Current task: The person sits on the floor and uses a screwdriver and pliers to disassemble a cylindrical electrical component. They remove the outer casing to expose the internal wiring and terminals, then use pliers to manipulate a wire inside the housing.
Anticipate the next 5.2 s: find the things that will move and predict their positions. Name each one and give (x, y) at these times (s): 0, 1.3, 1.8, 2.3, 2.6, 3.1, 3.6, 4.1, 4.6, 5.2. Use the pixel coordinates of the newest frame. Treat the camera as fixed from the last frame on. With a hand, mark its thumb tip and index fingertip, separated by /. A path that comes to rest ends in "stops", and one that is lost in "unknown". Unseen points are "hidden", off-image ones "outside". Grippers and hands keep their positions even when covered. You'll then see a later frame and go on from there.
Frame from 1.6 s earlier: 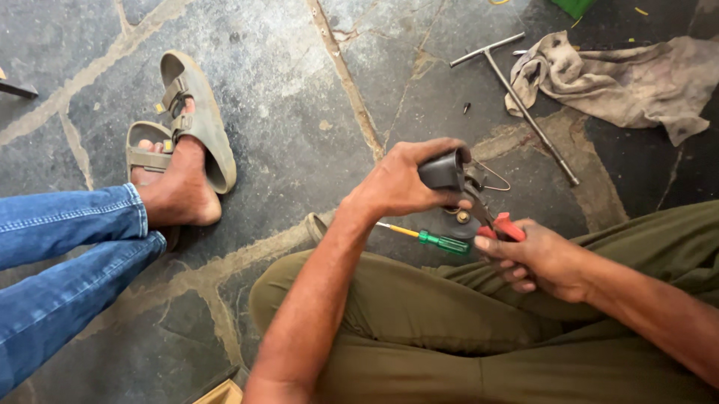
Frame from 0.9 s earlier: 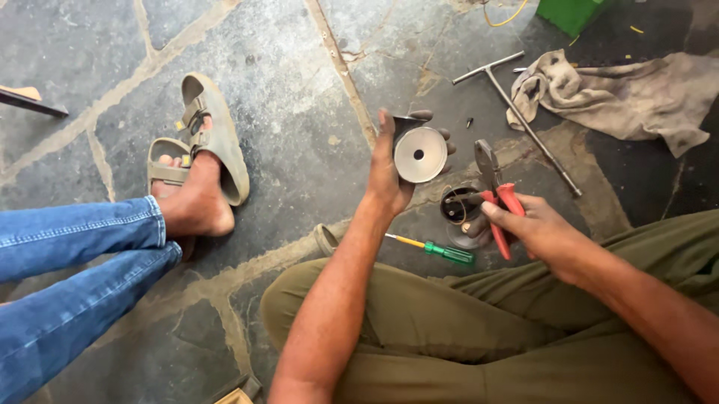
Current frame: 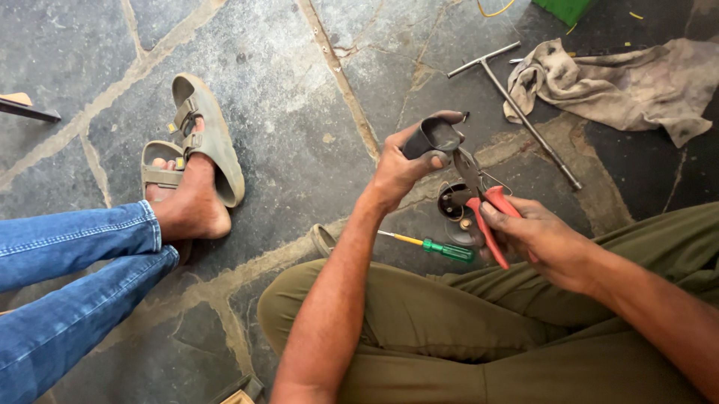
black horn housing with round metal disc: (434, 140) (416, 150) (429, 153) (434, 151) (438, 170) (424, 153) (419, 156) (433, 162) (444, 157) (450, 178)
red-handled pliers: (482, 198) (526, 175) (478, 200) (479, 209) (486, 226) (481, 194) (510, 177) (476, 201) (479, 208) (485, 231)
left hand: (449, 161)/(455, 120) (372, 109)/(434, 121) (408, 117)/(448, 122) (440, 156)/(457, 139) (462, 181)/(462, 164) (407, 105)/(444, 131) (387, 107)/(445, 135) (422, 115)/(454, 141) (448, 130)/(455, 143) (474, 190)/(459, 160)
right hand: (487, 209)/(470, 217) (509, 184)/(498, 190) (479, 215)/(469, 220) (485, 220)/(476, 227) (480, 241)/(485, 263) (486, 201)/(466, 206) (501, 181)/(487, 194) (479, 215)/(466, 220) (478, 218)/(475, 233) (473, 246)/(483, 257)

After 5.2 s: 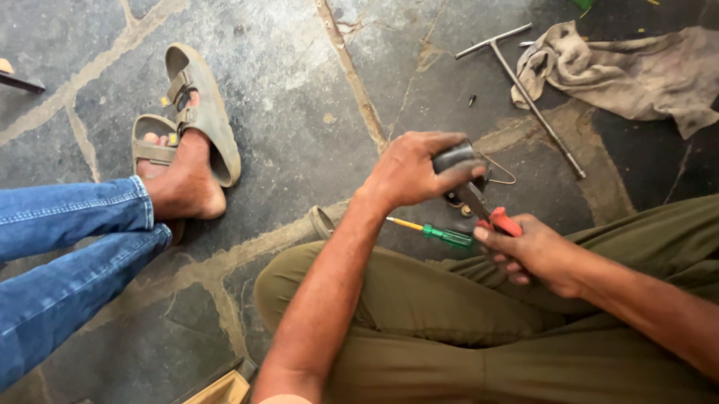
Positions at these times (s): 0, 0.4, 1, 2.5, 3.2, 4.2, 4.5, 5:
black horn housing with round metal disc: (455, 160) (440, 133) (427, 124) (457, 140) (421, 122) (445, 130) (461, 127) (460, 129)
red-handled pliers: (488, 217) (480, 197) (513, 166) (487, 200) (500, 161) (501, 167) (482, 183) (490, 194)
left hand: (481, 173)/(465, 143) (464, 121)/(461, 120) (394, 87)/(449, 81) (476, 146)/(462, 123) (402, 81)/(445, 88) (435, 97)/(462, 110) (459, 112)/(468, 103) (478, 135)/(463, 108)
right hand: (475, 232)/(484, 244) (476, 211)/(470, 221) (507, 170)/(492, 186) (480, 215)/(488, 229) (494, 172)/(483, 173) (493, 180)/(485, 177) (480, 200)/(473, 197) (480, 209)/(481, 218)

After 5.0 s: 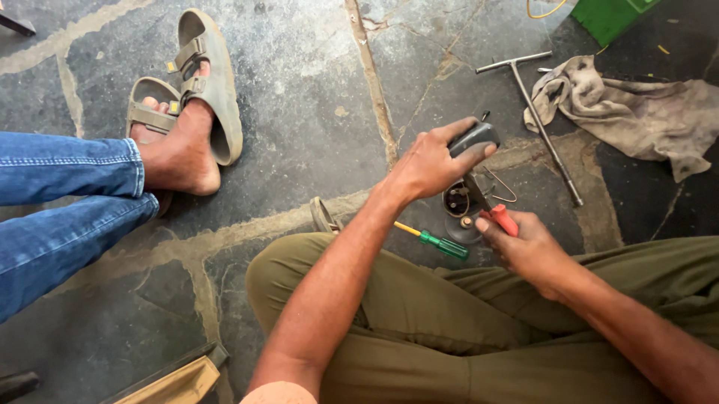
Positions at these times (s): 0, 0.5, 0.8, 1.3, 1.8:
black horn housing with round metal disc: (472, 144) (458, 128) (429, 120) (437, 128) (453, 134)
red-handled pliers: (490, 210) (480, 202) (511, 182) (512, 180) (487, 191)
left hand: (492, 151)/(476, 124) (476, 129)/(463, 108) (403, 78)/(453, 92) (411, 77)/(473, 101) (450, 97)/(468, 118)
right hand: (479, 223)/(478, 233) (477, 217)/(471, 218) (504, 185)/(492, 196) (509, 184)/(493, 189) (482, 210)/(474, 198)

